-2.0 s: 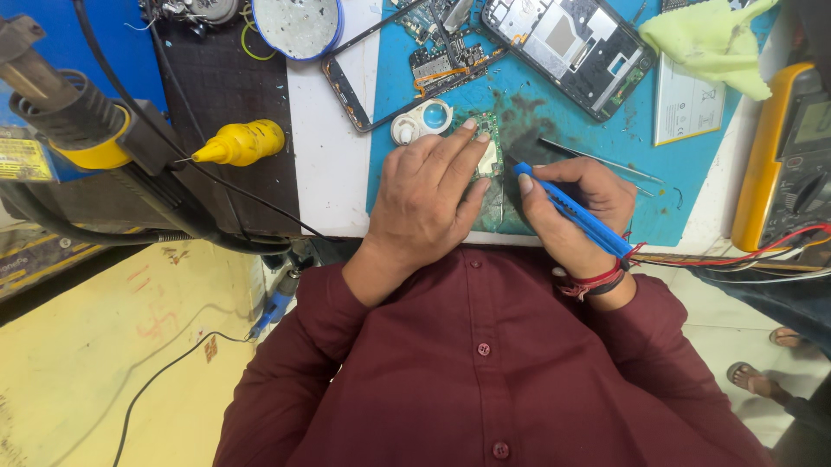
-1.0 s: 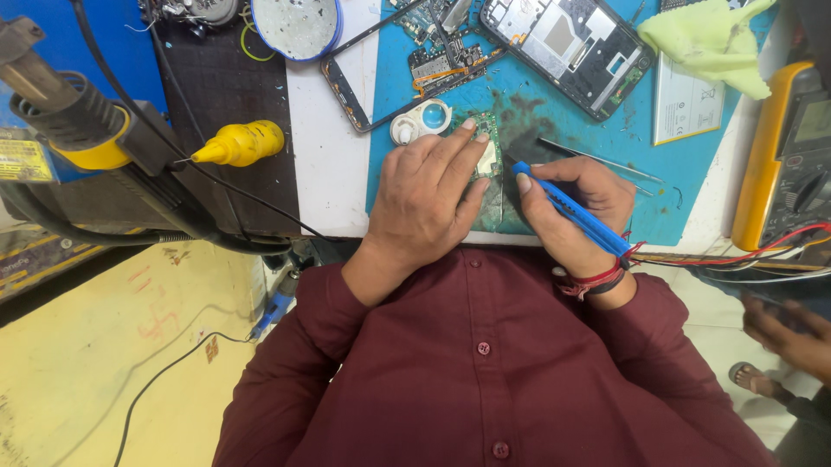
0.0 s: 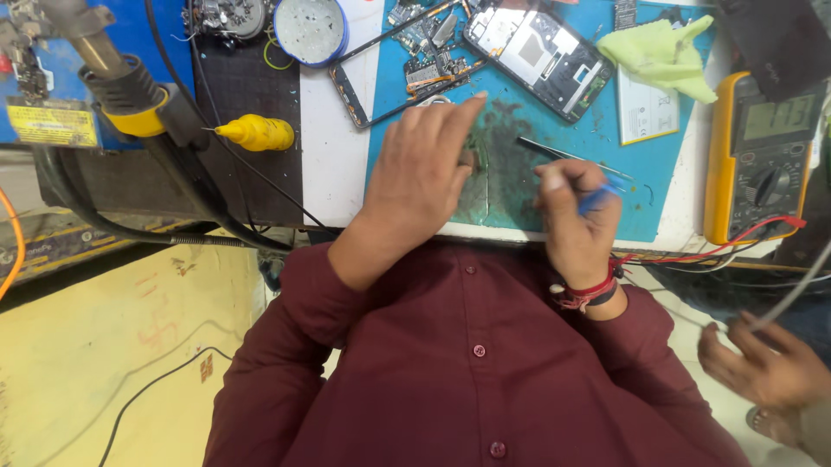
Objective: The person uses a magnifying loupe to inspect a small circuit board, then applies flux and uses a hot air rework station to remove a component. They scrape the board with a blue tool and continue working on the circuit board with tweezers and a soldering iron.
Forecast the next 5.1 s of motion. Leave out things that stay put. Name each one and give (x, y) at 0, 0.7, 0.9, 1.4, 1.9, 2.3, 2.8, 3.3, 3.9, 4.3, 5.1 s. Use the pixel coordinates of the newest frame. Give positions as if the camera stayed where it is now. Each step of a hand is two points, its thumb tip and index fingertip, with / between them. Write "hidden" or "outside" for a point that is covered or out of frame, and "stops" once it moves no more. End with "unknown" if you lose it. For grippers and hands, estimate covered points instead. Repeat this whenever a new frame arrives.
small green circuit board: (469, 158) (458, 165) (459, 164) (451, 143) (447, 138) (453, 140) (456, 151) (459, 155) (461, 155) (459, 159) (465, 151)
blue utility knife: (596, 198) (504, 204) (502, 198) (501, 154) (469, 192) (465, 202) (466, 217) (470, 222) (468, 223) (463, 227) (473, 217)
left hand: (468, 169)/(476, 97) (451, 177)/(450, 167) (451, 177)/(451, 165) (443, 151)/(441, 142) (437, 143)/(438, 135) (429, 145)/(440, 137) (430, 151)/(441, 147) (433, 155)/(444, 144) (437, 154)/(444, 143) (436, 159)/(446, 150) (443, 150)/(450, 139)
right hand: (551, 176)/(543, 180) (483, 177)/(493, 161) (486, 172)/(493, 159) (491, 148)/(502, 139) (473, 177)/(462, 154) (469, 173)/(453, 152) (463, 185)/(456, 159) (466, 189)/(459, 165) (470, 184)/(460, 162) (479, 191)/(458, 165) (484, 179)/(468, 162)

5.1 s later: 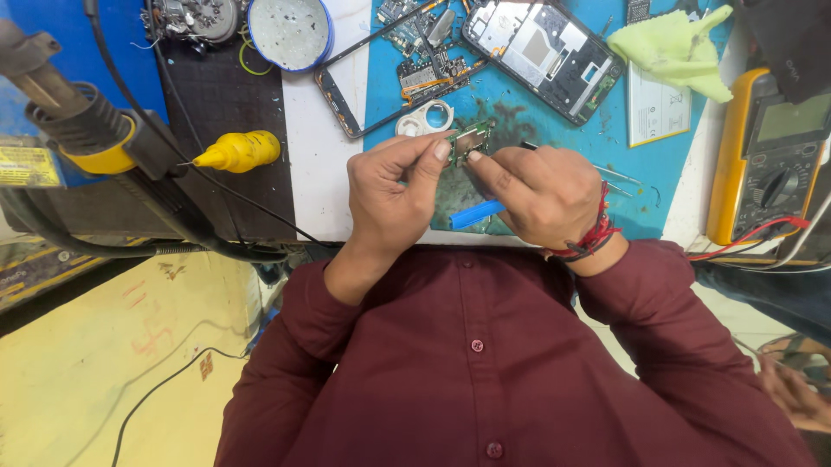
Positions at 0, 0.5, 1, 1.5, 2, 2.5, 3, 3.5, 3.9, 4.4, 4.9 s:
small green circuit board: (467, 143) (469, 133) (476, 134) (475, 136) (471, 134) (479, 137) (464, 126) (475, 153) (488, 197) (494, 190) (490, 202)
blue utility knife: (478, 214) (499, 183) (477, 188) (478, 177) (491, 187) (502, 172) (521, 165) (573, 145) (599, 165) (613, 219) (589, 260)
left hand: (444, 144)/(451, 131) (449, 141)/(452, 119) (459, 156)/(460, 130) (458, 153)/(457, 129) (442, 144)/(451, 125) (451, 149)/(459, 129) (438, 134)/(445, 114) (442, 153)/(450, 127) (456, 204)/(470, 173) (487, 239)/(468, 176) (490, 229)/(477, 163)
right hand: (488, 173)/(471, 156) (487, 149)/(495, 137) (483, 159)/(490, 139) (485, 162)/(495, 137) (466, 170)/(478, 152) (468, 159)/(487, 155) (488, 153)/(502, 155) (516, 156)/(518, 139) (526, 184)/(531, 165) (537, 204)/(558, 186) (548, 221)/(571, 206)

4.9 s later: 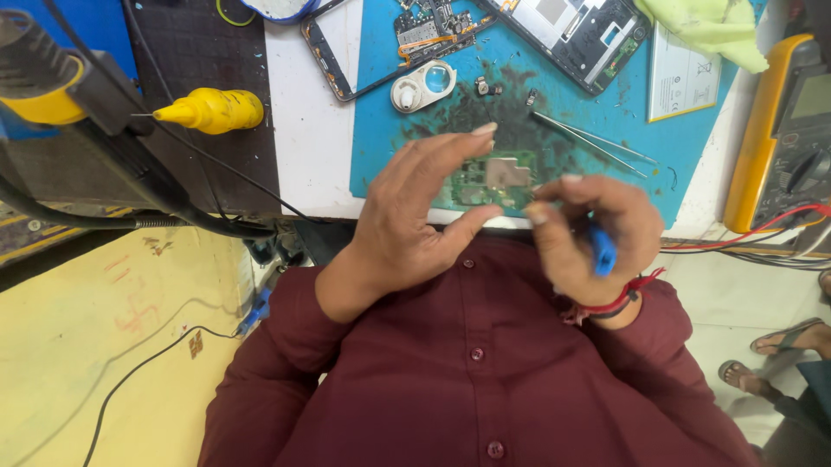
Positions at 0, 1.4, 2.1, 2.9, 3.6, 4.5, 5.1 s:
small green circuit board: (495, 180) (476, 148) stops
blue utility knife: (600, 246) hidden (523, 163) hidden hidden hidden (536, 154)
left hand: (493, 210)/(483, 134) (481, 184)/(469, 150) stops
right hand: (557, 203)/(583, 188) (516, 163)/(499, 135) (517, 179)/(491, 136) (528, 172)/(495, 136) (527, 163)/(497, 135) (524, 191)/(503, 135) (536, 177)/(496, 135)

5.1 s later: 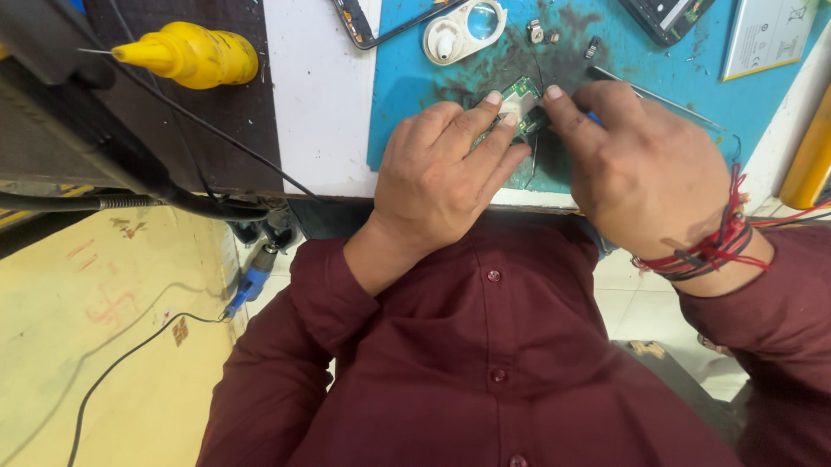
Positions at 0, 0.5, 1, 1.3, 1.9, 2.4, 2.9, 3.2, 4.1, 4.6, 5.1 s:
left hand: (522, 153)/(510, 116) (522, 148)/(509, 116) (523, 148)/(510, 116) (520, 149)/(511, 114) (520, 148)/(512, 114) (517, 148)/(513, 116) (514, 144)/(510, 109) (508, 147)/(517, 108) (521, 160)/(510, 88) (522, 160)/(512, 90) (523, 161)/(515, 93)
right hand: (588, 146)/(546, 95) (572, 133)/(551, 96) (564, 126)/(557, 90) (572, 140)/(550, 92) (570, 145)/(550, 86) (590, 138)/(547, 94) (575, 127)/(549, 92) (590, 126)/(585, 99) (581, 157)/(552, 135) (589, 149)/(555, 134) (559, 131)/(549, 124)

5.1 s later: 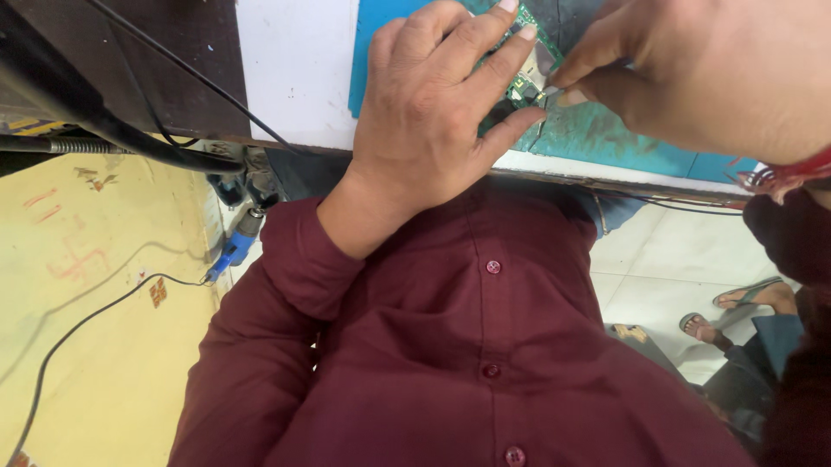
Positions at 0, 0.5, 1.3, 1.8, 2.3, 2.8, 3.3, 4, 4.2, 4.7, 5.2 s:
small green circuit board: (531, 65) (535, 63) (538, 65) (539, 66) (539, 66) (540, 65) (540, 68) (544, 66) (540, 69) (527, 46) (527, 46)
blue utility knife: hidden hidden (559, 99) hidden hidden hidden (559, 97) (623, 68) (679, 86) (679, 132) (635, 171)
left hand: (527, 120)/(524, 34) (527, 121)/(528, 35) (523, 115)/(527, 34) (524, 117)/(529, 34) (525, 117)/(531, 34) (525, 116)/(531, 34) (526, 115)/(530, 34) (525, 117)/(530, 38) (517, 118)/(532, 25) (425, 145)/(396, 97) (81, 65)/(46, 37)
right hand: (570, 87)/(559, 78) (583, 105)/(569, 84) (601, 114)/(571, 94) (625, 104)/(594, 83) (607, 99)/(572, 82) (608, 95)/(575, 84) (612, 108)/(569, 91) (650, 92)/(639, 63) (672, 107)/(687, 79) (717, 127)/(762, 81) (652, 176)/(727, 97)

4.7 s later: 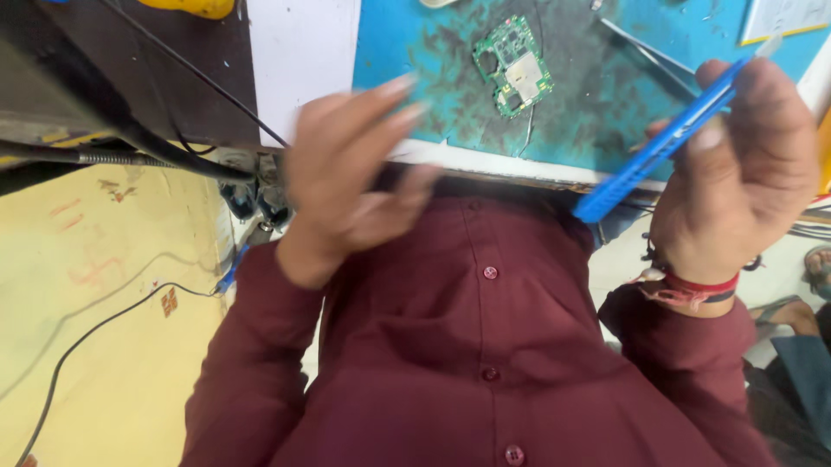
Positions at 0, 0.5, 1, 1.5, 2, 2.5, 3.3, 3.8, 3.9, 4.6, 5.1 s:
small green circuit board: (513, 66) (513, 66) (513, 66) (513, 66) (513, 66) (502, 51) hidden hidden hidden hidden hidden
blue utility knife: (665, 140) (622, 177) (586, 286) (437, 237) (438, 280) (535, 113) (674, 187) (648, 178) (678, 177) (563, 119) (570, 118)
black and yellow hot air gun: (39, 45) (18, 26) outside (465, 155) (436, 156) (341, 186) (583, 8) outside outside outside outside
left hand: (420, 152)/(391, 108) (110, 82)/(80, 59) (106, 197)/(57, 168) (378, 288)/(341, 259) (343, 276)/(305, 149) (201, 275)/(188, 205) outside outside outside outside outside
right hand: (700, 135)/(740, 91) (637, 181)/(705, 106) (531, 242)/(548, 232) (424, 209)/(395, 208) (406, 242)/(396, 244) (487, 89)/(540, 36) (635, 143)/(661, 99) (601, 160)/(620, 134) (626, 170)/(645, 126) (585, 143)/(579, 110) (602, 118)/(578, 100)

